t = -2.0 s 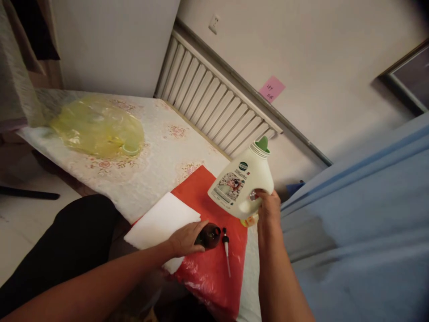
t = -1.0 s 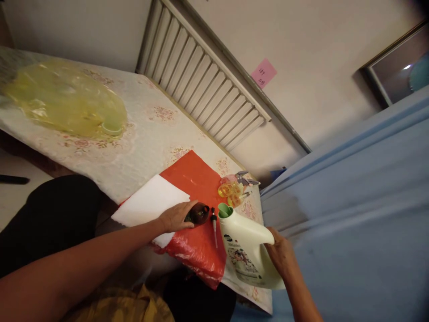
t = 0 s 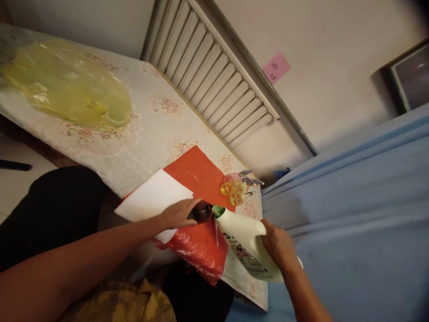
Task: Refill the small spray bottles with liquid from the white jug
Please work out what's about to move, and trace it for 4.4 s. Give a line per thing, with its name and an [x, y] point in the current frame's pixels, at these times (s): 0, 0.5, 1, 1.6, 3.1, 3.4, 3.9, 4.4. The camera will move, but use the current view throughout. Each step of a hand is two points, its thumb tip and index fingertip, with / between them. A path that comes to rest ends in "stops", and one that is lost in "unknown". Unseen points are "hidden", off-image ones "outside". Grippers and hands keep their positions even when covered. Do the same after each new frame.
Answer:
right hand: [266, 233]/[260, 229] [269, 230]/[263, 226] [270, 229]/[264, 226] stops

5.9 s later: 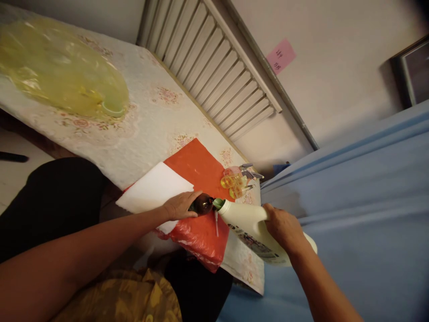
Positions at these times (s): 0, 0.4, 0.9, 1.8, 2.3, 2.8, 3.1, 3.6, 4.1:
white jug with green spout: [253, 230] [254, 230] [254, 230] [253, 230] [244, 236] [247, 202] [229, 167] [198, 157] [195, 158]
right hand: [271, 218]/[265, 215] [271, 218]/[265, 215] [271, 218]/[265, 214] [272, 218]/[266, 214] [262, 226]/[257, 223] [263, 195]/[260, 194] [244, 170]/[244, 167] [211, 163]/[211, 159] [209, 171]/[212, 166]

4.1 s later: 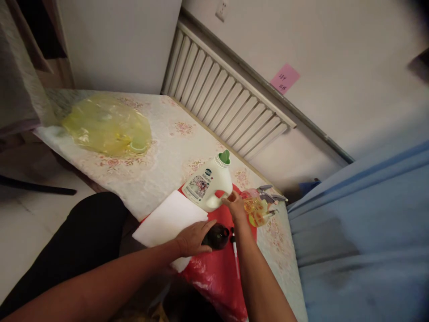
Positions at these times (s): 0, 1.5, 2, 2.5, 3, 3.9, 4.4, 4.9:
black pump head with white tube: [234, 242] [234, 242] [234, 242] [234, 242] [234, 242] [234, 242] [235, 238] [259, 232]
left hand: [211, 253]/[217, 222] [194, 233]/[199, 229] [193, 239]/[199, 234] [193, 218]/[196, 210] [189, 218]/[192, 208] stops
right hand: [224, 197]/[227, 191] [216, 273]/[213, 266] [216, 273]/[212, 266] [216, 272]/[212, 266] [216, 272]/[211, 267] [226, 271]/[221, 265] [231, 240]/[234, 237] [257, 228]/[259, 225]

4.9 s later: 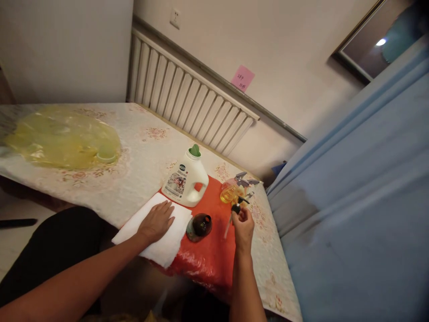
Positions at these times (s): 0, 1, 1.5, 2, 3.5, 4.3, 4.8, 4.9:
dark green round bottle: [199, 227] [199, 227] hidden hidden [235, 220] stops
black pump head with white tube: [235, 212] [212, 218] hidden hidden [248, 211] stops
left hand: [172, 216]/[174, 208] [172, 216]/[174, 208] [172, 216]/[175, 208] [172, 217]/[174, 208] [180, 221]/[184, 213] [184, 228]/[194, 211] stops
right hand: [233, 209]/[235, 207] [205, 224]/[210, 214] unknown

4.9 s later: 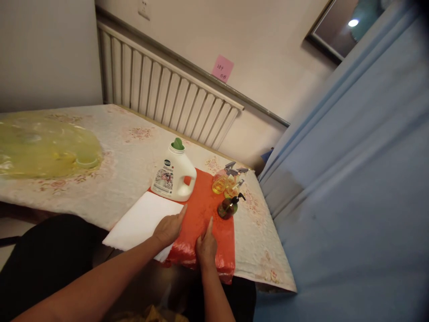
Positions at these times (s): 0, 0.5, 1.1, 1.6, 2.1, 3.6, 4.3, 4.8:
dark green round bottle: [227, 208] [227, 208] [227, 208] [227, 208] [229, 206] [194, 233] stops
black pump head with white tube: [237, 199] [237, 199] [237, 199] [237, 199] [237, 198] [201, 213] [187, 192] [170, 197]
left hand: [178, 222]/[185, 207] [177, 222]/[186, 206] [178, 222]/[185, 207] [177, 222]/[185, 209] [177, 223]/[183, 215] [199, 224]/[202, 215] [192, 193]/[189, 187] [168, 191]/[171, 190]
right hand: [204, 237]/[213, 219] [204, 237]/[213, 219] [204, 238]/[212, 219] [211, 229]/[214, 223] [221, 206]/[239, 203] [186, 241]/[201, 218] [188, 239]/[203, 217] [187, 239]/[202, 222]

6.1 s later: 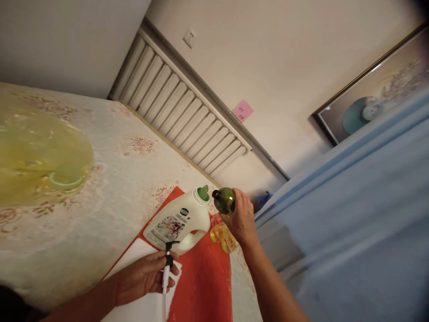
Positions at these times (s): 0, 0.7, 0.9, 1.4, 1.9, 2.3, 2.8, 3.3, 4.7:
dark green round bottle: [226, 200] [224, 194] [224, 193] [223, 190] [222, 189] [221, 188] [220, 188] [223, 194] [217, 307]
black pump head with white tube: [168, 264] [168, 264] [168, 265] [168, 265] [168, 265] [167, 265] [167, 265] [167, 267] [224, 278]
left hand: [169, 258]/[175, 259] [169, 258]/[176, 260] [169, 258]/[177, 260] [169, 257]/[176, 260] [169, 257]/[177, 260] [169, 256]/[177, 260] [169, 256]/[177, 260] [168, 256]/[176, 260] [227, 296]/[229, 273]
right hand: [225, 209]/[232, 189] [223, 202]/[226, 182] [224, 201]/[224, 181] [227, 194]/[223, 179] [228, 192]/[219, 178] [227, 191]/[218, 177] [226, 188]/[216, 178] [226, 201]/[223, 180] outside/[222, 282]

